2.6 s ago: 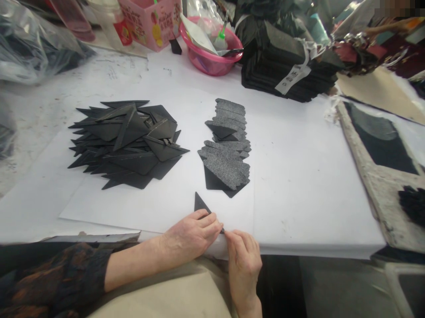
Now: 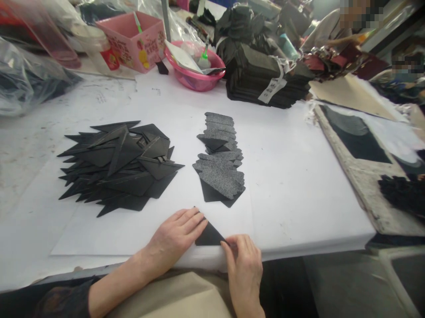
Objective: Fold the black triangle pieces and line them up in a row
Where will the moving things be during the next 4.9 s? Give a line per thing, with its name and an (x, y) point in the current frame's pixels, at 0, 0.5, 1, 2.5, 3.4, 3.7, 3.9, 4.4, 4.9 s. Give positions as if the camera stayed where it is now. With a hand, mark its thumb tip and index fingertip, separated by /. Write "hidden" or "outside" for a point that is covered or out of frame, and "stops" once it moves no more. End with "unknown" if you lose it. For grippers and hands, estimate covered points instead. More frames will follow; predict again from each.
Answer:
black triangle piece: (208, 233) (202, 233) (200, 240) (153, 151) stops
black triangle piece: (215, 188) (215, 188) (215, 188) (214, 189) (212, 188) (212, 196) (213, 220) (216, 228) (212, 228)
left hand: (198, 228)/(208, 223) (189, 223)/(201, 219) (205, 231)/(200, 237) (141, 190)/(142, 176) (206, 196)/(213, 177) (207, 199)/(212, 179) (206, 197)/(211, 175) (207, 193)/(210, 187) (208, 214)/(203, 217)
right hand: (225, 242)/(227, 245) (217, 236)/(219, 242) (214, 236)/(215, 242) (219, 197)/(224, 189) (220, 197)/(215, 198) (216, 204)/(219, 202) (219, 223)/(221, 214) (226, 232)/(223, 219) (216, 224)/(218, 211)

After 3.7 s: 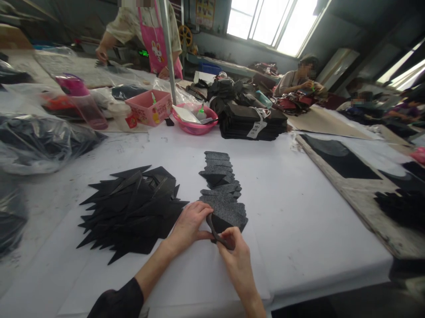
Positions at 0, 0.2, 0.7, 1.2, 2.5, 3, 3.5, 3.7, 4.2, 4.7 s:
black triangle piece: (216, 231) (219, 257) (223, 268) (219, 267) (216, 268) (216, 268) (215, 269) (212, 265) stops
left hand: (212, 235)/(215, 213) (210, 232)/(213, 210) (211, 229)/(213, 222) (213, 252)/(209, 256) (210, 251)/(214, 246) (209, 251)/(211, 251) (209, 250)/(212, 250) (205, 248)/(208, 247) (202, 251)/(208, 244) (202, 253)/(210, 244)
right hand: (221, 240)/(223, 238) (225, 261)/(226, 250) (233, 272)/(229, 256) (223, 262)/(223, 248) (222, 261)/(215, 250) (222, 261)/(215, 252) (222, 263)/(215, 252) (218, 256)/(211, 247) (216, 253)/(213, 248) (222, 261)/(215, 252)

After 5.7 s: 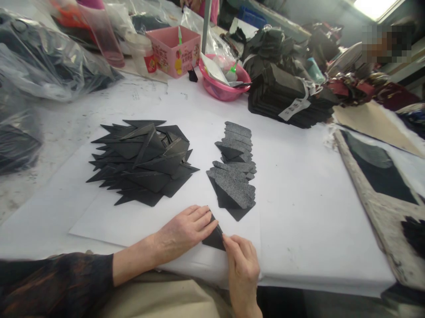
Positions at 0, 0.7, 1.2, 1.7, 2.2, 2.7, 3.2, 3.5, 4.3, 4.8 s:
black triangle piece: (214, 236) (217, 232) (217, 233) (217, 233) (216, 230) (215, 230) (215, 229) (215, 229) (214, 225) (213, 225)
left hand: (208, 227)/(217, 222) (214, 235)/(221, 228) (216, 235)/(223, 230) (220, 235)/(225, 232) (218, 243)/(226, 237) (217, 244)/(227, 239) (221, 247)/(230, 240) (222, 248)/(229, 241) (223, 252)/(232, 247) (225, 253)/(234, 247)
right hand: (229, 245)/(224, 237) (230, 248)/(226, 238) (233, 254)/(228, 245) (234, 253)/(228, 242) (234, 254)/(228, 241) (237, 257)/(230, 245) (236, 257)/(233, 252) (237, 258)/(233, 253) (238, 263)/(232, 252) (238, 265)/(234, 255)

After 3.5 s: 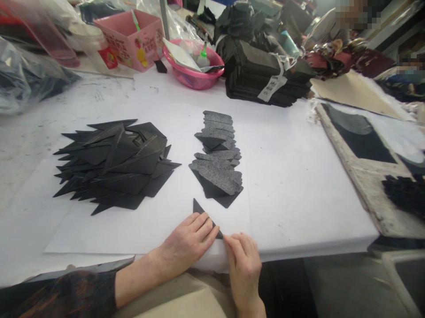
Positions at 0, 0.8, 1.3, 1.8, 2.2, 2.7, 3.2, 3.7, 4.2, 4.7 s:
left hand: (211, 236)/(219, 228) (213, 239)/(223, 233) (215, 240)/(224, 233) (213, 241)/(223, 234) (214, 241)/(223, 234) (212, 240)/(219, 234) (209, 236)/(215, 231) (200, 232)/(208, 228) (199, 229)/(205, 226) (196, 224)/(200, 228)
right hand: (228, 242)/(224, 238) (231, 247)/(224, 238) (231, 248)/(225, 239) (232, 248)/(224, 241) (234, 247)/(228, 242) (233, 248)/(225, 241) (223, 242)/(219, 230) (231, 249)/(226, 240) (226, 241)/(219, 232) (208, 226)/(211, 223)

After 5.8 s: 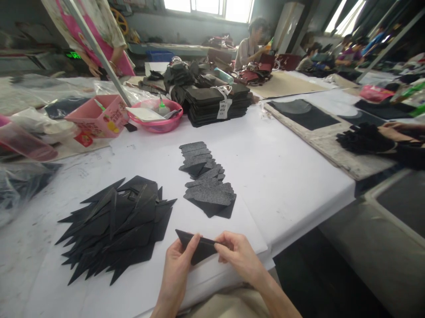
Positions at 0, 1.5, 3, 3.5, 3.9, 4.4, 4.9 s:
black triangle piece: (199, 246) (141, 221) (117, 211) stops
black triangle piece: (212, 205) (212, 205) (210, 206) (221, 220) (220, 220) (226, 243) (226, 242)
left hand: (200, 236)/(201, 237) (130, 225)/(139, 225) (198, 213)/(200, 201) (196, 213)/(200, 205) (200, 215)/(209, 207) (203, 212)/(203, 201) (215, 236)/(215, 237)
right hand: (215, 245)/(213, 248) (221, 223)/(223, 230) (216, 214)/(214, 203) (221, 227)/(219, 220) (222, 223)/(221, 221) (229, 242)/(228, 237) (229, 243)/(229, 233)

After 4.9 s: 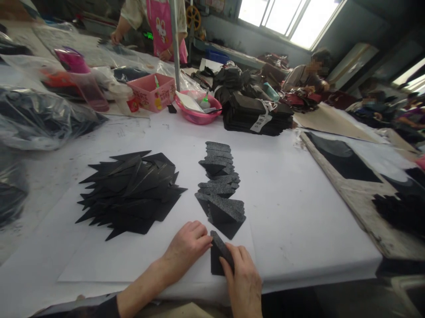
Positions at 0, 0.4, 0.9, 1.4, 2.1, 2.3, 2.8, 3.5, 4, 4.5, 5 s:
black triangle piece: (219, 254) (217, 254) (215, 256) (214, 257) (214, 256) (214, 256) (214, 257) (213, 255) (207, 249) stops
left hand: (209, 241)/(210, 243) (210, 239)/(207, 244) (209, 240)/(214, 236) (207, 241)/(210, 241) (208, 240)/(209, 240) (208, 241)/(209, 241) (207, 239)/(208, 242) (203, 237)/(208, 233) (200, 239)/(207, 232) stops
right hand: (222, 256)/(224, 245) (220, 247)/(219, 242) (222, 250)/(216, 242) (222, 251)/(214, 241) (220, 252)/(214, 241) (220, 252)/(214, 242) (220, 253)/(214, 241) (220, 248)/(212, 238) (214, 241)/(210, 231) (221, 249)/(214, 240) (219, 250)/(214, 240)

